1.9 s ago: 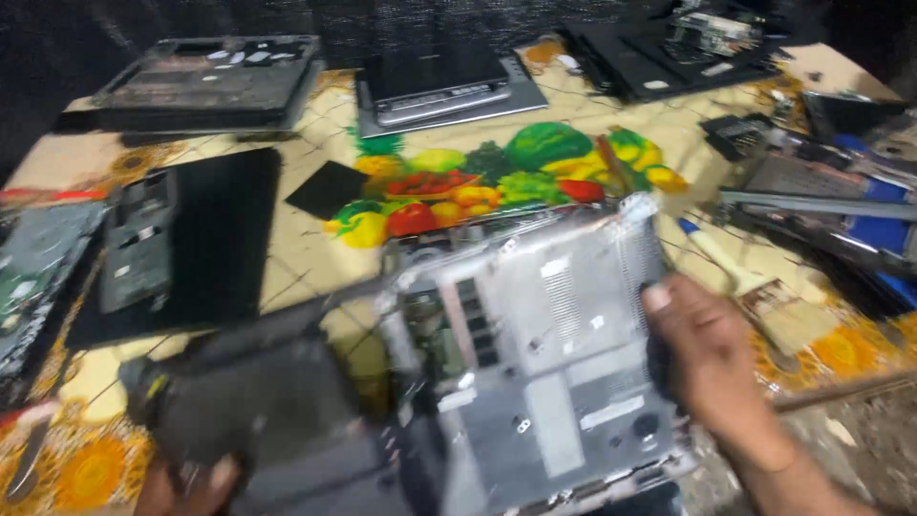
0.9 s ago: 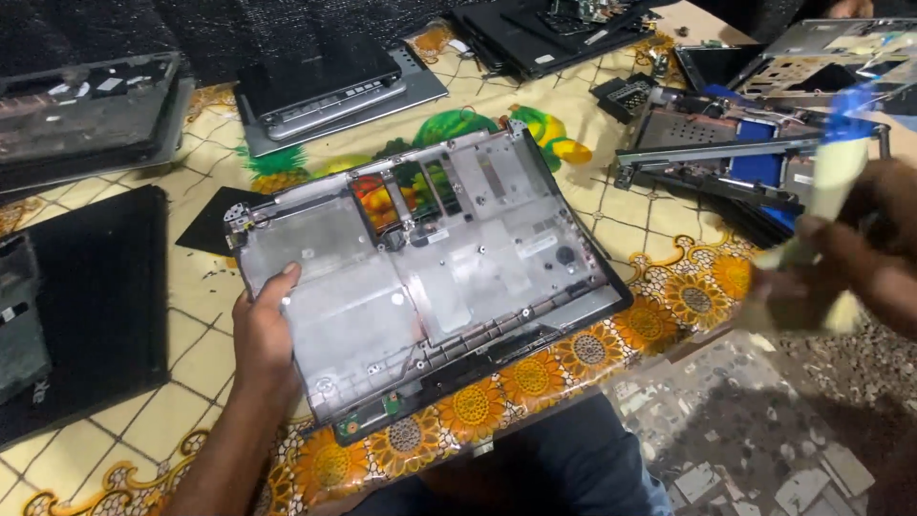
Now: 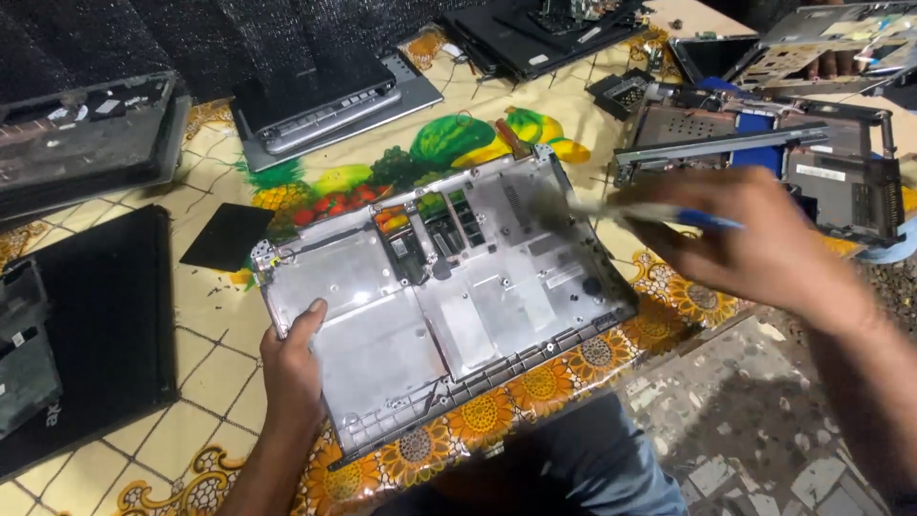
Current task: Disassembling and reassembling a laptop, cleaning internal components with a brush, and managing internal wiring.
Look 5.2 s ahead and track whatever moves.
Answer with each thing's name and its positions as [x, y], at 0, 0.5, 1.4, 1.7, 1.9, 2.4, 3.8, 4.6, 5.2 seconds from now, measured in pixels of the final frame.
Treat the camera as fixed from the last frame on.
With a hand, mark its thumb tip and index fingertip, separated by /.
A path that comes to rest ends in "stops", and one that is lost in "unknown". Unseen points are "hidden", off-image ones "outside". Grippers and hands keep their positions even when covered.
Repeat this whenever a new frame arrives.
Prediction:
black laptop bottom cover: [441, 298] [445, 299] [452, 303] [455, 297] [451, 299] [444, 302] [432, 303] [392, 207] [335, 199]
paintbrush with cream and blue handle: [623, 212] [562, 336] [344, 337] [410, 423] outside [768, 271] [656, 223] stops
left hand: [314, 323]/[312, 307] [319, 306]/[307, 305] [224, 314]/[298, 282] [321, 300]/[323, 293] [327, 304]/[327, 296] [316, 308]/[316, 290] [284, 403]/[310, 369] [176, 270]/[195, 257] [129, 276]/[127, 263]
right hand: [665, 256]/[608, 230] [624, 363]/[571, 337] [400, 389]/[347, 375] [477, 503]/[418, 491] [484, 448]/[421, 416] [753, 282]/[752, 274] [610, 188]/[560, 160] [584, 163]/[549, 126] [631, 215]/[635, 202]

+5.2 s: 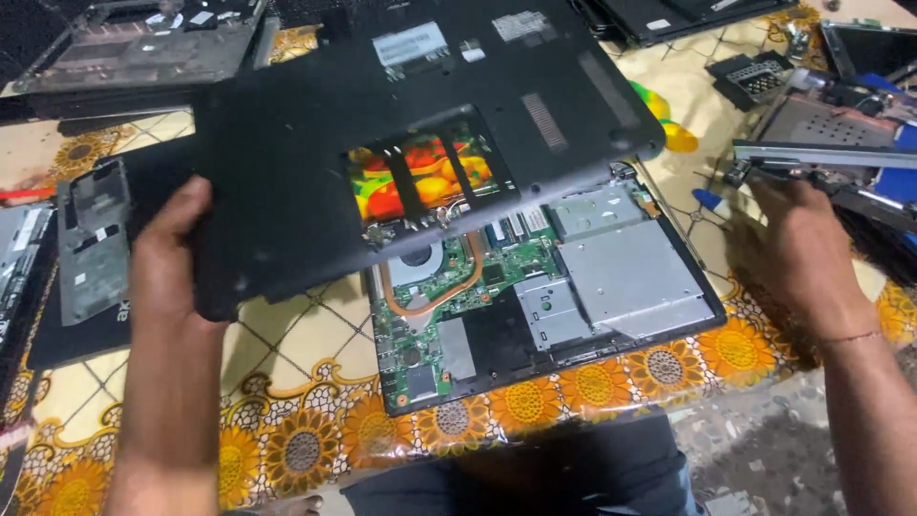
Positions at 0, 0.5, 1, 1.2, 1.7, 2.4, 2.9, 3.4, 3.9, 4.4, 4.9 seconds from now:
black laptop bottom cover: [415, 151] [511, 285] [507, 257] [504, 252] [514, 194] [520, 262] [517, 272] [518, 285] [516, 282] [518, 287] [543, 278]
left hand: [209, 194]/[208, 181] [342, 306]/[353, 286] [361, 277]/[375, 271] [363, 274]/[368, 284] [347, 213]/[346, 231] [374, 287]/[365, 312] [385, 301]/[371, 329] [389, 310]/[372, 313] [390, 309]/[367, 329] [389, 315]/[369, 313] [412, 312]/[390, 296]
right hand: [737, 224]/[746, 210] [691, 294]/[698, 265] [674, 260]/[677, 232] [672, 247]/[682, 247] [716, 161]/[715, 165] [692, 259]/[689, 234] [685, 280]/[692, 247] [683, 283]/[709, 292] [683, 284]/[695, 279] [693, 283]/[697, 268] [727, 281]/[725, 258]

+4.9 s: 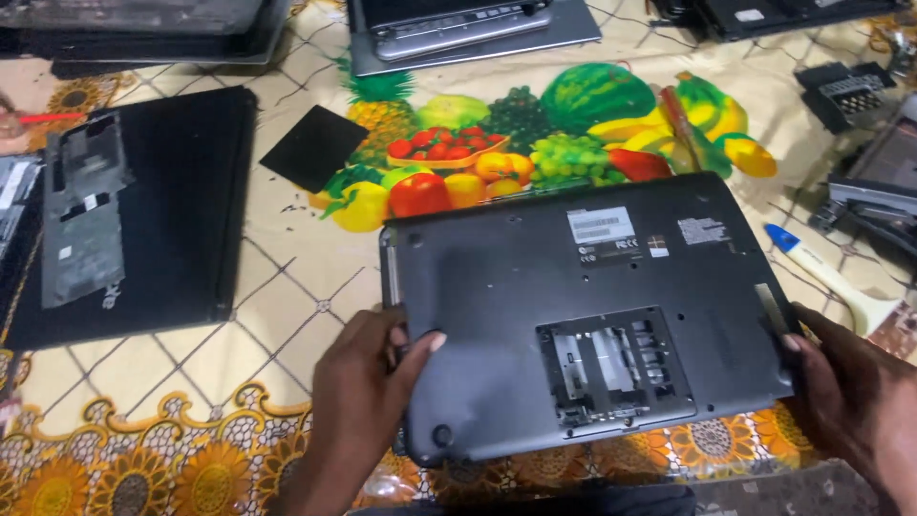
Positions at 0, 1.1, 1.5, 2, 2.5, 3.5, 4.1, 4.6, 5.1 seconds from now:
black laptop bottom cover: [585, 315] [573, 311] [571, 311] [573, 312] [573, 297] [536, 117] [534, 127] [581, 99] [591, 99]
left hand: [433, 342]/[409, 319] [424, 336]/[407, 328] [398, 333]/[387, 309] [395, 384]/[395, 355] [327, 335]/[318, 297] [322, 184]/[325, 152] [331, 208]/[362, 182] [391, 279]/[377, 279] [383, 278]/[385, 272]
right hand: [800, 345]/[798, 314] [775, 330]/[774, 298] [774, 329]/[772, 304] [777, 335]/[769, 309] [868, 287]/[851, 287] [759, 122]/[762, 121] [731, 164]/[710, 131] [765, 148]/[748, 119] [792, 154]/[790, 141]

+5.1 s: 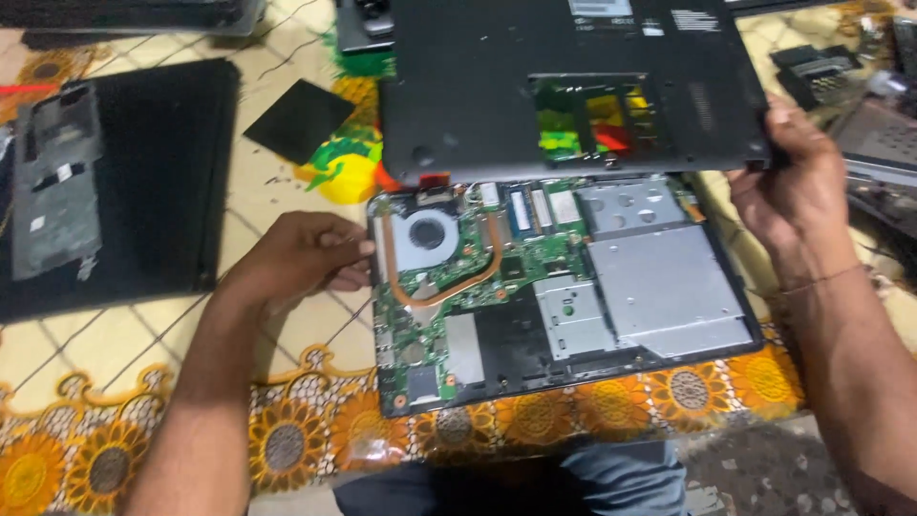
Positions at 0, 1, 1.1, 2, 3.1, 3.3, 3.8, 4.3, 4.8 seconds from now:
black laptop bottom cover: [573, 72] [564, 131] [555, 150] [576, 267] [589, 247] [582, 200] [427, 183] [391, 184] [479, 237]
left hand: [369, 249]/[371, 245] [340, 202]/[360, 230] [367, 249]/[381, 264] [409, 361]/[407, 345] [356, 334]/[366, 316] [129, 125]/[157, 116] [297, 133]/[325, 137] [252, 210]/[263, 212] [466, 344]/[443, 303]
right hand: [764, 121]/[763, 109] [762, 117]/[749, 88] [767, 142]/[755, 115] [774, 263]/[736, 247] [822, 235]/[778, 207] [864, 95]/[833, 66] outside [831, 314]/[816, 277] [682, 468]/[639, 393]

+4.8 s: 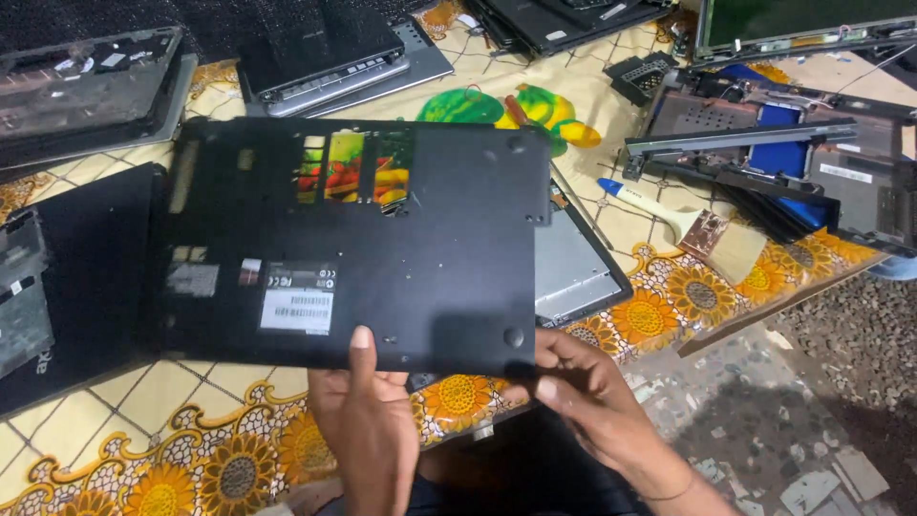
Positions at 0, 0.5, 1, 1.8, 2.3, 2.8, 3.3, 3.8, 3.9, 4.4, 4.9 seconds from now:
black laptop bottom cover: [351, 247] [413, 315] [437, 294] [443, 295] [440, 282] [446, 281] [443, 280] [444, 280] [438, 284] [439, 292] [434, 278]
left hand: [365, 335]/[346, 309] [451, 371]/[431, 346] [469, 342]/[479, 335] [481, 349]/[532, 362] [339, 435]/[289, 385] [352, 425]/[303, 377] [344, 423]/[311, 382] [346, 417]/[304, 374] [360, 422]/[303, 371] [363, 438]/[307, 377] [388, 345]/[305, 306]
right hand: [536, 385]/[509, 342] [605, 298]/[597, 290] [608, 300]/[610, 263] [588, 328]/[604, 266] [593, 318]/[610, 261] [592, 319]/[607, 258] [605, 312]/[605, 265] [612, 315]/[612, 270] [620, 311]/[622, 277] [610, 319]/[613, 289] [570, 254]/[594, 218]

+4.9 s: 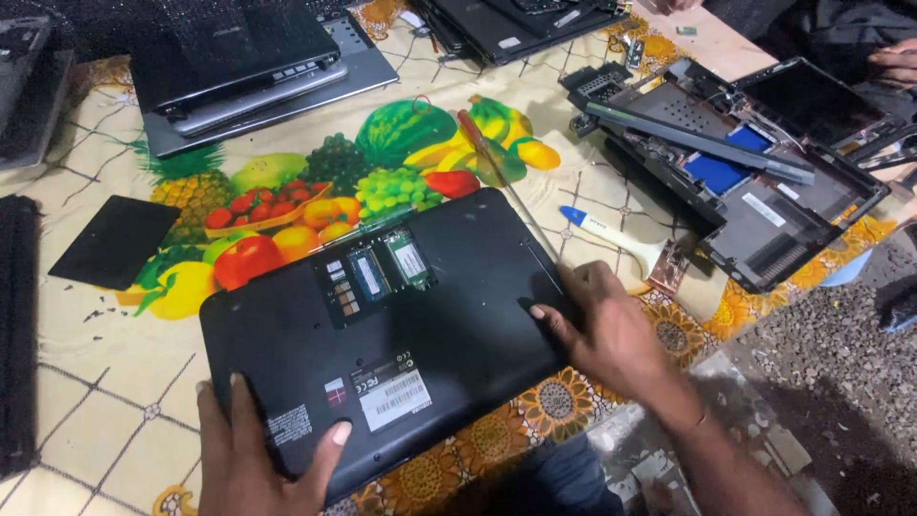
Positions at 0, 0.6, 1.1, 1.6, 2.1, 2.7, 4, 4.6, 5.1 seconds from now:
black laptop bottom cover: [390, 341] [400, 344] [414, 349] [418, 351] [420, 354] [421, 349] [419, 346] stops
left hand: [338, 427]/[230, 385] [343, 413]/[243, 384] [353, 327]/[285, 274] [353, 254]/[355, 246] [350, 249]/[351, 245] [348, 246]/[351, 241] [350, 253]/[360, 245] [323, 253]/[323, 254] [269, 284]/[278, 282]
right hand: [542, 308]/[563, 259] [542, 310]/[554, 278] [466, 235]/[469, 196] [388, 224]/[376, 226] [377, 238]/[378, 235] [373, 233]/[372, 234] [472, 200]/[454, 194] [474, 215]/[467, 192] [476, 218]/[471, 198]

